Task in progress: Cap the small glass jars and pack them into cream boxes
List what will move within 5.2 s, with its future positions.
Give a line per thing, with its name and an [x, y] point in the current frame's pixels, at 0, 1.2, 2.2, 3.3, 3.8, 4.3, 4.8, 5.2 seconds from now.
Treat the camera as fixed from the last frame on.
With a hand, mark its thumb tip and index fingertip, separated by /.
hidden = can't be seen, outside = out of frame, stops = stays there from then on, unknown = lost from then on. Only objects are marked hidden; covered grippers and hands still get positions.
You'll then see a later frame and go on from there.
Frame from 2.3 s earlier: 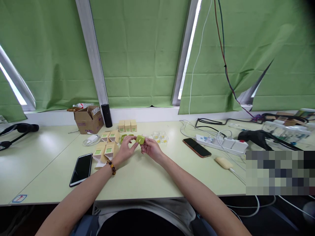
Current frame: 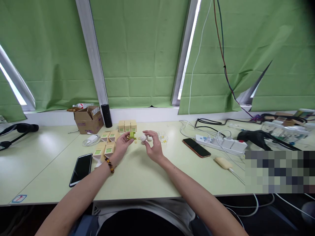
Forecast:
green jar cap: [132, 135] [134, 137] [137, 140] stops
white inner jar cup: [150, 138] [144, 139] [142, 140] [141, 141] [136, 139] [139, 142] stops
left hand: [134, 139]/[131, 132] [137, 142]/[133, 133] [138, 145]/[138, 136] [141, 146]/[139, 137] [136, 140]/[137, 139] [138, 142]/[140, 140] [138, 142]/[141, 137] [138, 140]/[138, 137]
right hand: [145, 141]/[145, 135] [142, 140]/[142, 133] [141, 140]/[140, 138] [139, 141]/[139, 141] [139, 144]/[140, 136] [139, 145]/[138, 138] stops

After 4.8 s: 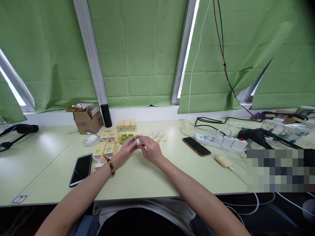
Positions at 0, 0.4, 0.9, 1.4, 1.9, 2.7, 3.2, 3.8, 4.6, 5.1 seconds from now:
green jar cap: [136, 140] [136, 140] [135, 140] [135, 141] [136, 140] [141, 141] [137, 138] [133, 137] [131, 135] [131, 133]
white inner jar cup: [139, 142] [139, 141] [138, 140] [138, 141] [139, 141] hidden hidden [136, 138] [134, 137] [133, 136]
small clear glass jar: [164, 138] [164, 138] [164, 138] [164, 138] [164, 138] [164, 138] [164, 138] [165, 138] [148, 135] [141, 139]
left hand: [138, 141]/[141, 137] [138, 140]/[138, 136] [140, 143]/[140, 135] [140, 141]/[143, 138] [140, 144]/[142, 137] [138, 146]/[141, 137] [138, 141]/[136, 136] [133, 135]/[135, 138] [131, 134]/[134, 136] [130, 134]/[132, 135]
right hand: [140, 144]/[137, 138] [140, 144]/[137, 138] [140, 144]/[137, 137] [140, 145]/[137, 136] [140, 144]/[138, 136] [144, 136]/[144, 136] [147, 134]/[146, 136] [168, 134]/[166, 131] [151, 135]/[151, 134] [146, 138]/[146, 133]

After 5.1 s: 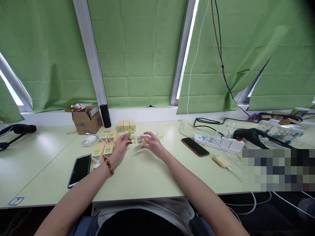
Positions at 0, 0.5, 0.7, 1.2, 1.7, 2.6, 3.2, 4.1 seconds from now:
green jar cap: [130, 134] [129, 133] [129, 133] [132, 134] [135, 138] stops
white inner jar cup: [132, 136] [131, 136] [131, 136] [134, 136] [137, 140] [139, 142] hidden hidden
left hand: [129, 134]/[131, 136] [129, 134]/[131, 136] [129, 134]/[131, 136] [132, 136]/[131, 132] [136, 140]/[135, 135] [135, 141]/[132, 134] [140, 144]/[137, 136] [139, 143]/[135, 136]
right hand: [145, 138]/[145, 134] [146, 134]/[144, 138] [147, 133]/[145, 139] [140, 144]/[144, 134] [138, 145]/[142, 134] [140, 141]/[144, 134] [140, 142]/[141, 136] [139, 144]/[139, 134]

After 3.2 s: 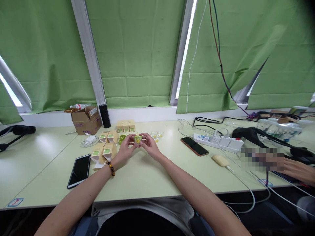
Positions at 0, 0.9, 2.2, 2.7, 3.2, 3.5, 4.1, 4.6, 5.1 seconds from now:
green jar cap: [137, 139] [136, 138] [137, 140] [141, 138] [137, 143] [138, 148] [138, 149] stops
white inner jar cup: hidden hidden [140, 141] [141, 143] hidden hidden hidden [138, 154] [138, 154]
small clear glass jar: [138, 142] [137, 141] [141, 141] [142, 143] [137, 147] [139, 151] [138, 153] stops
cream box with green label: [107, 150] [107, 150] [107, 150] [107, 150] [107, 150] [107, 150] [107, 150] [112, 157] [114, 158]
left hand: [139, 144]/[137, 136] [138, 143]/[134, 136] [137, 145]/[137, 137] [138, 146]/[136, 136] [139, 149]/[139, 138] [140, 154]/[142, 146] [139, 155]/[140, 145] [117, 142]/[113, 140] [119, 149]/[116, 143]
right hand: [140, 141]/[140, 136] [138, 144]/[138, 134] [144, 137]/[143, 137] [144, 142]/[140, 136] [142, 144]/[140, 137] [147, 142]/[145, 137] stops

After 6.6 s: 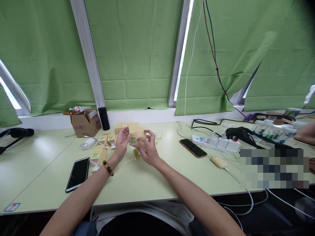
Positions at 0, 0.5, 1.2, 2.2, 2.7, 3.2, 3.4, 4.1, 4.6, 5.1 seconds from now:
cream box with green label: [135, 136] [137, 137] [138, 140] [136, 138] [132, 137] [136, 145] [137, 147] [133, 140] [139, 137] [138, 136]
left hand: [130, 134]/[129, 128] [134, 140]/[132, 131] [134, 141]/[133, 136] [134, 142]/[134, 135] [136, 143]/[131, 131] [135, 151]/[133, 152] [138, 152]/[132, 148] [130, 136]/[127, 133] [138, 149]/[137, 135] [136, 143]/[134, 137]
right hand: [137, 146]/[136, 141] [141, 142]/[144, 134] [142, 140]/[140, 136] [140, 144]/[139, 134] [141, 145]/[142, 137] [144, 143]/[146, 134] [144, 143]/[146, 134] [139, 147]/[136, 137] [142, 140]/[142, 133] [140, 143]/[139, 135]

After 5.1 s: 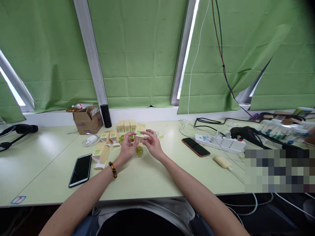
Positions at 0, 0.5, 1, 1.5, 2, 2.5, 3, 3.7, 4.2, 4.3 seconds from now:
right hand: [142, 140]/[141, 133] [141, 143]/[140, 135] [139, 145]/[139, 135] [140, 143]/[140, 134] [141, 141]/[140, 135] [141, 140]/[140, 135] [142, 141]/[140, 135] [141, 140]/[141, 134] [139, 147]/[144, 135] [139, 146]/[146, 133]

